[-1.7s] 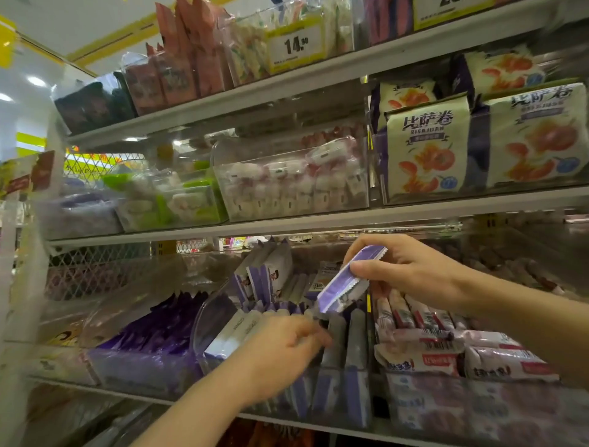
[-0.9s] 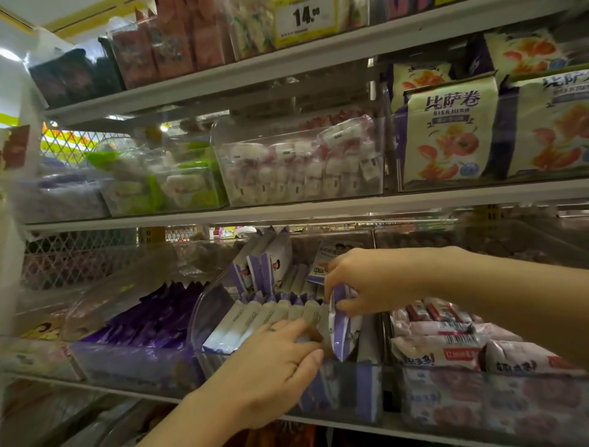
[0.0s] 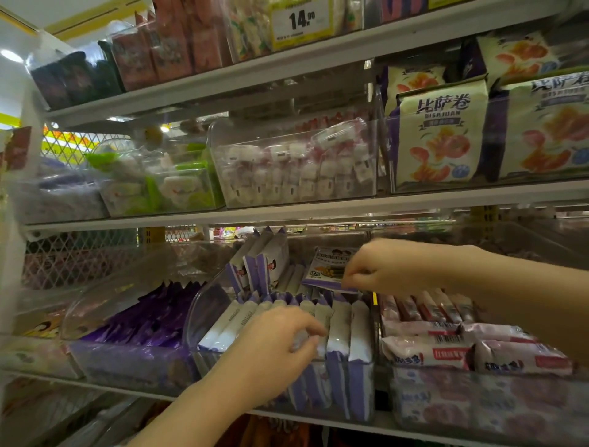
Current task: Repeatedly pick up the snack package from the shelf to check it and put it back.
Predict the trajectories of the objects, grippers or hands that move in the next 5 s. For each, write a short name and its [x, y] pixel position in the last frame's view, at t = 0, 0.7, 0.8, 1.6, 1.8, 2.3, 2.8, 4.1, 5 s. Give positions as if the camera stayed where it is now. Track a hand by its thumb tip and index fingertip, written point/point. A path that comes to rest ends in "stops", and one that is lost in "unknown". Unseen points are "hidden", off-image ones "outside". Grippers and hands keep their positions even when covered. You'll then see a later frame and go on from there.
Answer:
white and purple seaweed roll snack pack: [361, 355] [361, 355] [360, 337] [278, 272] [272, 278] [245, 339] [273, 341] [261, 294] [251, 322]
left hand: [323, 330]/[336, 327] [350, 317]/[341, 327] [346, 314]/[339, 327] [249, 249]/[271, 254] [244, 259]/[265, 265] [232, 273]/[250, 254] [261, 295]/[275, 275] [273, 361]/[236, 248] [255, 339]/[264, 279]
right hand: [340, 282]/[345, 292] [352, 275]/[354, 289] [352, 275]/[355, 290] [322, 261]/[309, 251] [291, 251]/[283, 232] [268, 283]/[264, 251] [302, 250]/[278, 268] [307, 314]/[286, 265] [291, 290]/[276, 249]

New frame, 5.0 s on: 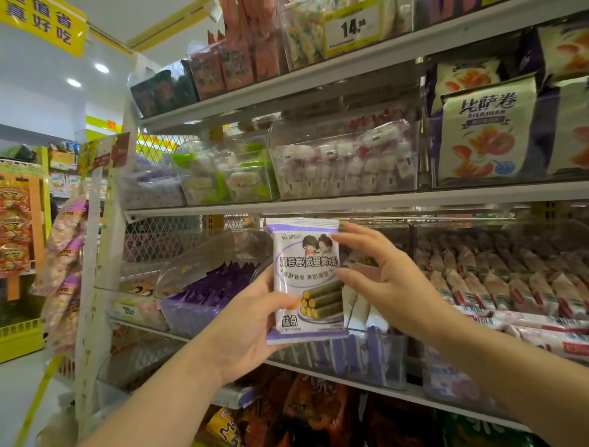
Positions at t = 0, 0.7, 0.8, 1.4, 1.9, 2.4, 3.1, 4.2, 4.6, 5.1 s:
white and purple seaweed roll snack pack: [307, 279] [317, 276] [318, 278] [298, 293] [323, 287] [319, 296] [314, 273] [391, 282] [398, 322] [403, 341]
left hand: [306, 303]/[313, 258] [310, 296]/[319, 275] [309, 294]/[317, 274] [306, 269]/[321, 262] [316, 280]/[308, 253] [289, 282]/[300, 251] [328, 255]/[320, 238] [376, 337]/[381, 324] [369, 342]/[378, 318] [364, 343]/[373, 313]
right hand: [336, 268]/[324, 234] [338, 263]/[335, 235] [334, 271]/[321, 261] [315, 284]/[302, 256] [316, 292]/[317, 261] [305, 309]/[300, 262] [329, 264]/[304, 260] [366, 274]/[375, 273] [376, 317]/[369, 297] [384, 304]/[389, 309]

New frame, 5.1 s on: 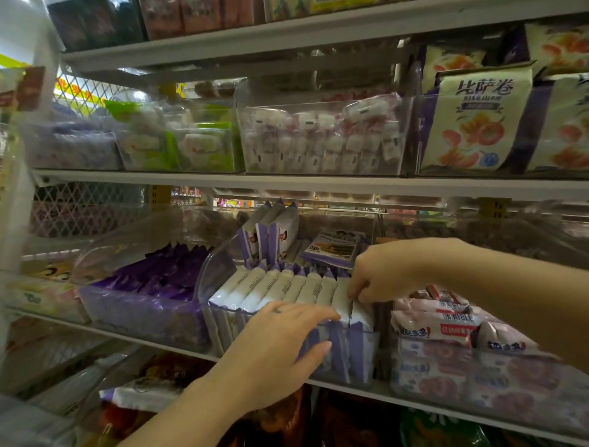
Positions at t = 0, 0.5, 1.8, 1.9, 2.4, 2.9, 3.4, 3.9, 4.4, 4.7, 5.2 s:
white and purple seaweed roll snack pack: hidden hidden [366, 259] [366, 259] [363, 249] [317, 232] [272, 269] [259, 281] [266, 285] [264, 260] [269, 283]
left hand: [334, 340]/[345, 306] [377, 312]/[367, 304] [361, 262]/[345, 267] [364, 269]/[353, 271] [352, 228]/[353, 238] [273, 218]/[284, 229] [219, 266]/[240, 264] [189, 279]/[202, 279] [197, 280]/[207, 287] [173, 261]/[201, 274] [205, 299]/[202, 265]
right hand: [355, 296]/[357, 302] [361, 254]/[353, 263] [365, 230]/[365, 241] [365, 230]/[366, 240] [362, 223]/[345, 215] [332, 225]/[328, 199] [292, 270]/[292, 239] [308, 251]/[315, 259] [314, 253]/[317, 263] [330, 224]/[318, 251] [317, 261]/[317, 235]

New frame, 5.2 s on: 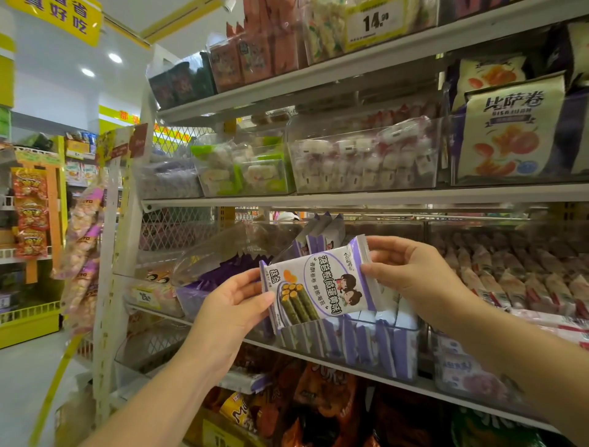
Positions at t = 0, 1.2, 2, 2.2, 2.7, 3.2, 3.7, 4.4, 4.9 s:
white and purple seaweed roll snack pack: [318, 285] [313, 289] [321, 289] [323, 291] [337, 267] [355, 250] [404, 250] [411, 257] [413, 256]
left hand: [270, 297]/[267, 271] [319, 298]/[323, 270] [308, 280]/[315, 255] [295, 283]/[315, 255] [340, 306]/[304, 228] [350, 260]/[344, 229] [404, 250]/[401, 236] [396, 274]/[386, 276] [396, 275]/[390, 272]
right hand: [358, 267]/[357, 245] [331, 239]/[323, 237] [310, 303]/[307, 252] [310, 310]/[302, 252] [336, 275]/[334, 238] [403, 231]/[392, 225] [409, 226]/[390, 222] [395, 254]/[401, 239] [400, 251]/[402, 240]

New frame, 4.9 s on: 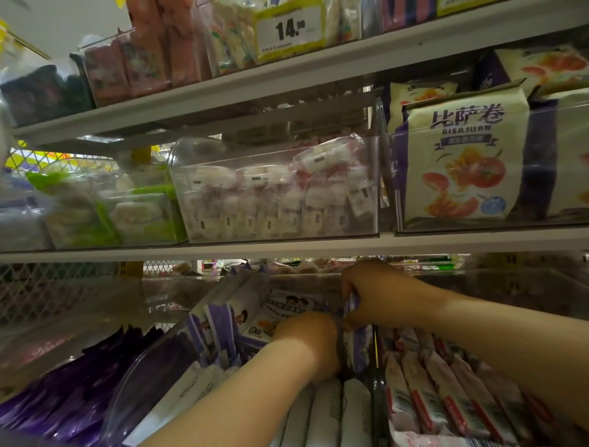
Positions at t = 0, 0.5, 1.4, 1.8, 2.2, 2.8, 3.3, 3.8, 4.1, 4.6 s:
white and purple seaweed roll snack pack: hidden [335, 336] [224, 331] [128, 364] [120, 411] [116, 439] [166, 433] [167, 380] [192, 370] outside
left hand: [338, 355]/[331, 347] [324, 341]/[328, 339] [141, 287]/[138, 307] outside/[65, 293] outside/[144, 401] outside/[119, 405] outside outside/[121, 402] outside/[87, 430] outside/[100, 331]
right hand: [341, 320]/[342, 303] [344, 309]/[337, 295] [269, 282]/[271, 264] [134, 315]/[161, 309] [122, 386]/[137, 325] [150, 337]/[109, 335] [228, 295]/[177, 314] [200, 317]/[192, 300] [223, 313]/[222, 300] [116, 371]/[110, 330]

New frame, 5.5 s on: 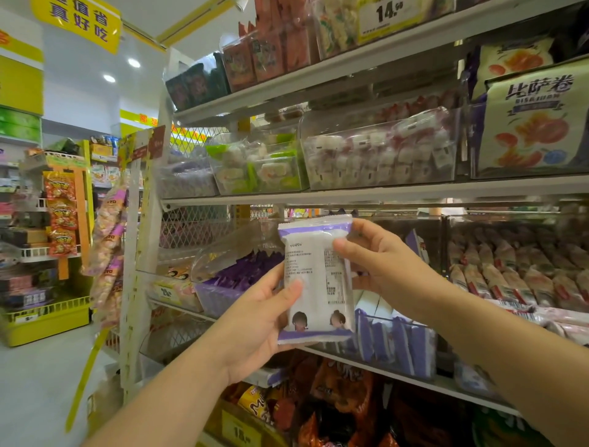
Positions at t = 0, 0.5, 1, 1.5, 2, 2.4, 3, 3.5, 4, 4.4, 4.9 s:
white and purple seaweed roll snack pack: [417, 247] [417, 247] [417, 247] [417, 247] [417, 247] [417, 236] [419, 244] [425, 258] [428, 265] [428, 276] hidden
white and purple seaweed roll snack pack: [316, 279] [316, 278] [312, 285] [328, 262] [351, 248] [364, 250] [399, 253] [414, 264] [414, 267] [410, 274] hidden
left hand: [305, 283]/[315, 258] [310, 280]/[292, 241] [282, 270]/[287, 243] [328, 299]/[302, 238] [343, 254]/[339, 227] [359, 251]/[355, 227] [405, 240]/[398, 228] [410, 268]/[423, 252] [400, 271]/[400, 272] [392, 271]/[390, 265] [390, 241]/[392, 245]
right hand: [333, 243]/[325, 227] [305, 286]/[307, 255] [297, 297]/[292, 253] [336, 261]/[329, 241] [399, 241]/[396, 232] [407, 262]/[396, 242] [419, 233]/[413, 235] [414, 249]/[413, 254] [414, 259]/[427, 265] [414, 264]/[420, 272] [410, 271]/[391, 258]

